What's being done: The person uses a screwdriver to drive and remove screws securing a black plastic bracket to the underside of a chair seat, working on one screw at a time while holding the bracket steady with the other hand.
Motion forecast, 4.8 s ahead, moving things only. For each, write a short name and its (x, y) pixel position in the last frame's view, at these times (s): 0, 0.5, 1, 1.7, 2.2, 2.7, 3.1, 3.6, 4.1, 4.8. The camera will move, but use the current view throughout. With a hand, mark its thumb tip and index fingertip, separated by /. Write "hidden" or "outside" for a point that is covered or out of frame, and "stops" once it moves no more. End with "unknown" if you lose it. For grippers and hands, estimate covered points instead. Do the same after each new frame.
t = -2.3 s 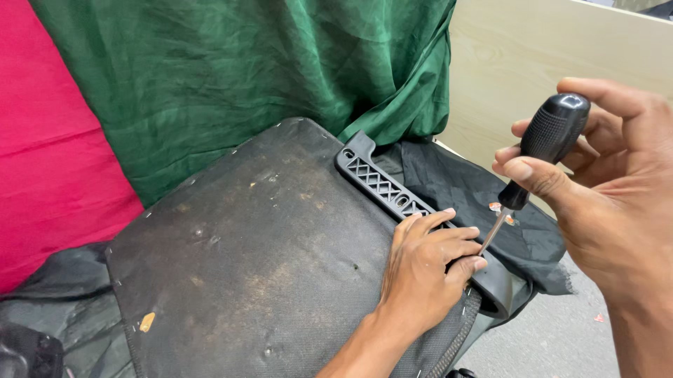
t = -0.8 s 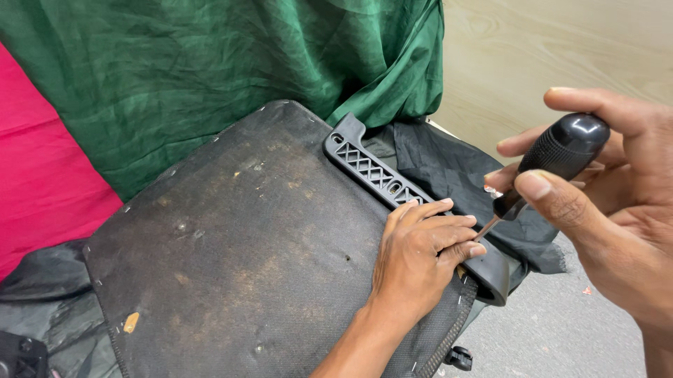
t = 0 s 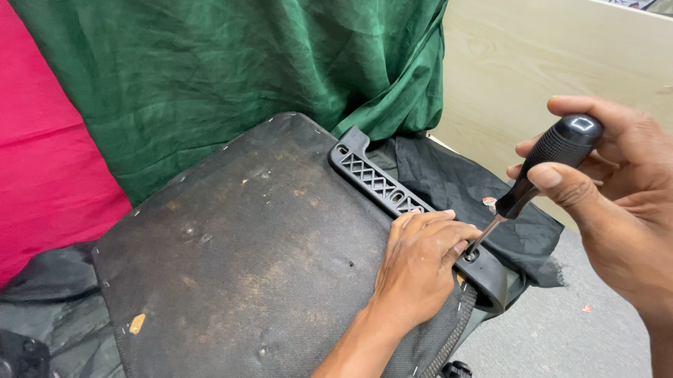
black-handled screwdriver: (536, 175) (551, 181) (537, 179) (521, 175) (518, 174) (525, 171) (522, 165) (540, 157) (527, 168) (534, 159)
small metal screw: (471, 255) (471, 254) (480, 252) (473, 244) (477, 237) (490, 231) (500, 219) (496, 219) (494, 220) (484, 223)
left hand: (463, 245)/(475, 234) (469, 262)/(476, 248) (484, 280)/(477, 237) (487, 245)/(422, 237) (489, 240)/(429, 222) (476, 222)/(440, 221) (479, 209)/(460, 209) (487, 212)/(453, 212) (492, 217)/(455, 208) (492, 216)/(460, 206)
right hand: (535, 168)/(561, 107) (540, 177)/(581, 114) (528, 186)/(552, 120) (502, 164)/(554, 123) (501, 155)/(540, 125) (506, 161)/(544, 127) (511, 168)/(528, 114) (546, 134)/(559, 90) (534, 156)/(530, 117) (528, 133)/(555, 92)

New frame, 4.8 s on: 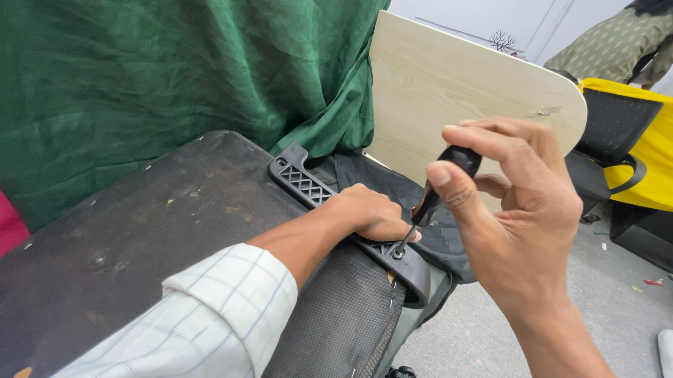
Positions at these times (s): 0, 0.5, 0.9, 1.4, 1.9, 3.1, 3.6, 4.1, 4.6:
left hand: (416, 239)/(389, 229) (422, 241)/(400, 224) (426, 242)/(398, 230) (429, 241)/(412, 219) (428, 240)/(403, 226) (427, 243)/(390, 234) (428, 242)/(399, 230) (427, 243)/(395, 232) (428, 244)/(399, 229)
right hand: (432, 168)/(452, 132) (419, 182)/(453, 131) (445, 169)/(460, 134) (438, 172)/(457, 135) (452, 168)/(469, 138) (435, 179)/(468, 142) (436, 177)/(467, 139) (433, 177)/(463, 138) (452, 173)/(472, 138)

